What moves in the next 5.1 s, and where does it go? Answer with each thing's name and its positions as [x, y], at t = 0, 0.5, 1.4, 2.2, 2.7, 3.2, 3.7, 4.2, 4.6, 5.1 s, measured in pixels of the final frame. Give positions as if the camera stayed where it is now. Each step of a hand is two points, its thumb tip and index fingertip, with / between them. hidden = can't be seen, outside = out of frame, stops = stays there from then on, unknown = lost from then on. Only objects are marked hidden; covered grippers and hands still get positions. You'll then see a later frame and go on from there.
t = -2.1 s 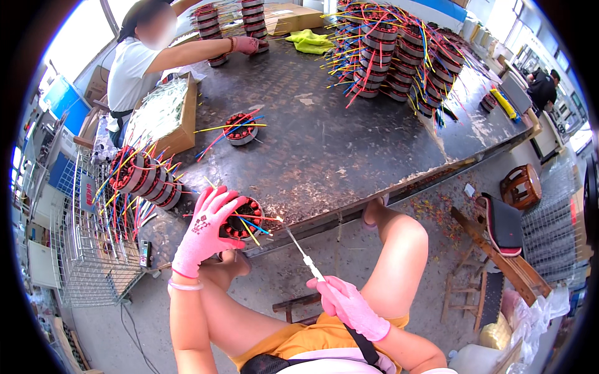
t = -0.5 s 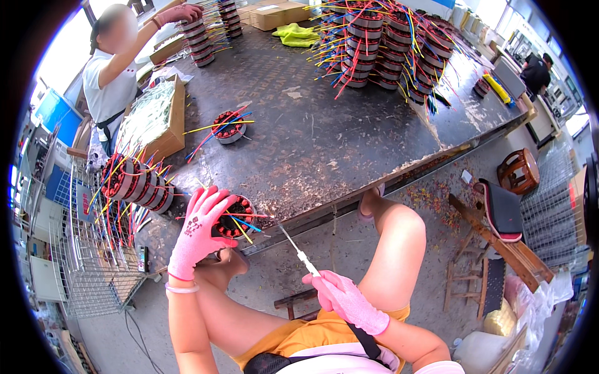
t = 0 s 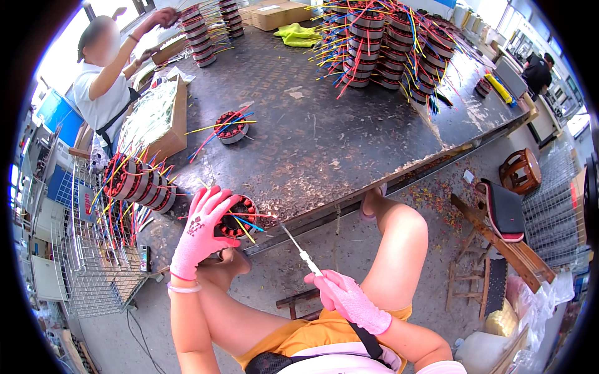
thin gas torch with white handle: [309, 260] [310, 259] [317, 257] [372, 205] [369, 205] [366, 205] [365, 205] [365, 205] [361, 204] [353, 202]
motor stator with colored wires: [235, 216] [235, 217] [234, 220] [219, 121] [221, 121] [222, 121] [224, 122] [224, 123] [224, 122] [227, 118]
right hand: [317, 278]/[307, 283] [318, 275]/[307, 281] [325, 273]/[313, 277] [380, 223]/[364, 223] [377, 222]/[361, 224] [374, 223]/[359, 224] [373, 222]/[358, 224] [371, 222]/[356, 224] [369, 219]/[351, 224] [362, 218]/[349, 229]

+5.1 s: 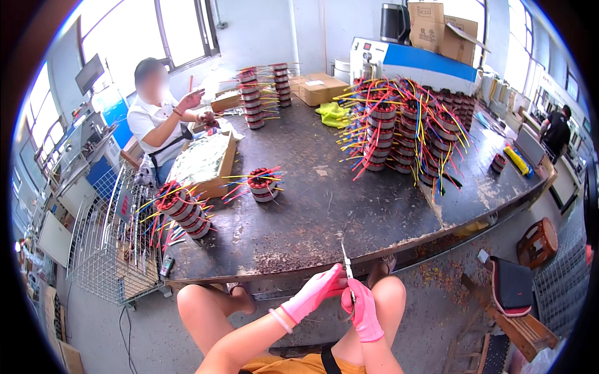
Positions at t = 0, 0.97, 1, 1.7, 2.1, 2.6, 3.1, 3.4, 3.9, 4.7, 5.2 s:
thin gas torch with white handle: [348, 267] [335, 252] [333, 251] [338, 240] [354, 241] stops
left hand: [336, 268]/[347, 273] [331, 243]/[341, 251] [330, 243]/[340, 251] [337, 241]/[345, 245] [263, 200]/[256, 169] [264, 198]/[262, 164] [267, 198]/[261, 164] [265, 194]/[260, 168] [266, 195]/[261, 169] [267, 192]/[261, 173] [267, 189]/[261, 174]
right hand: [353, 281]/[341, 289] [411, 260]/[405, 242] [412, 260]/[402, 241] [341, 257]/[332, 263] [354, 255]/[342, 259] [359, 255]/[344, 259] [358, 254]/[343, 257] [358, 254]/[344, 257] stops

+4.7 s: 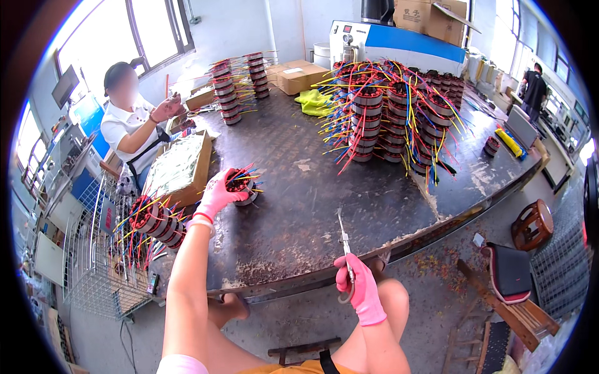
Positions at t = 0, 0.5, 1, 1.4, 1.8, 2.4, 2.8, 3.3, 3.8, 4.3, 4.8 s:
thin gas torch with white handle: [346, 244] [346, 244] [348, 246] [349, 246] [348, 245] [356, 247] [344, 249] [310, 310] [298, 322] [294, 321] [291, 321]
motor stator with colored wires: [144, 213] [144, 213] [144, 213] [144, 213] [144, 213] [144, 213] [141, 212] [233, 266] stops
left hand: [245, 195]/[237, 175] [246, 192]/[238, 175] [247, 194]/[239, 173] [245, 195]/[239, 172] [248, 195]/[240, 172] [173, 228]/[152, 191] [155, 228]/[135, 190] [243, 282]/[230, 241] [240, 284]/[230, 242] stops
right hand: [350, 257]/[335, 264] [350, 254]/[338, 262] [353, 257]/[341, 266] [355, 258]/[341, 266] [353, 257]/[339, 266] [360, 258]/[346, 265] [349, 261]/[334, 264] [317, 326]/[307, 326] [302, 337]/[296, 337] [298, 336]/[292, 337] [295, 335]/[288, 335]

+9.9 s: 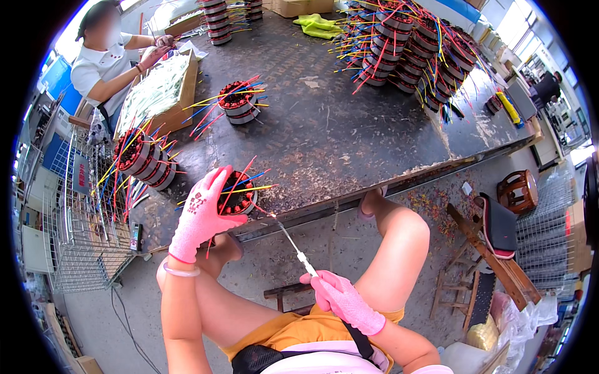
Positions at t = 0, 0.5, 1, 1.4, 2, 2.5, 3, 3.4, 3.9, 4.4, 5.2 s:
thin gas torch with white handle: [305, 262] [307, 261] [306, 262] [309, 261] [318, 253] [337, 244] [335, 245] [335, 245] [320, 260] [310, 268] [308, 268]
motor stator with colored wires: [236, 194] [237, 194] [236, 194] [236, 194] [228, 194] [229, 198] [228, 205] [230, 223] [232, 203] stops
left hand: [237, 219]/[229, 167] [238, 221]/[229, 167] [238, 220]/[229, 167] [238, 220]/[230, 167] [236, 219]/[223, 165] [191, 200]/[229, 176] [187, 206]/[237, 179] [181, 215]/[247, 196] [244, 227]/[229, 172] stops
right hand: [315, 280]/[302, 281] [315, 280]/[303, 281] [315, 280]/[303, 281] [317, 278]/[304, 279] [329, 271]/[315, 273] [345, 262]/[330, 264] [343, 263]/[329, 265] [343, 262]/[329, 265] [330, 280]/[317, 278] [319, 286]/[308, 287] [317, 288]/[305, 288]

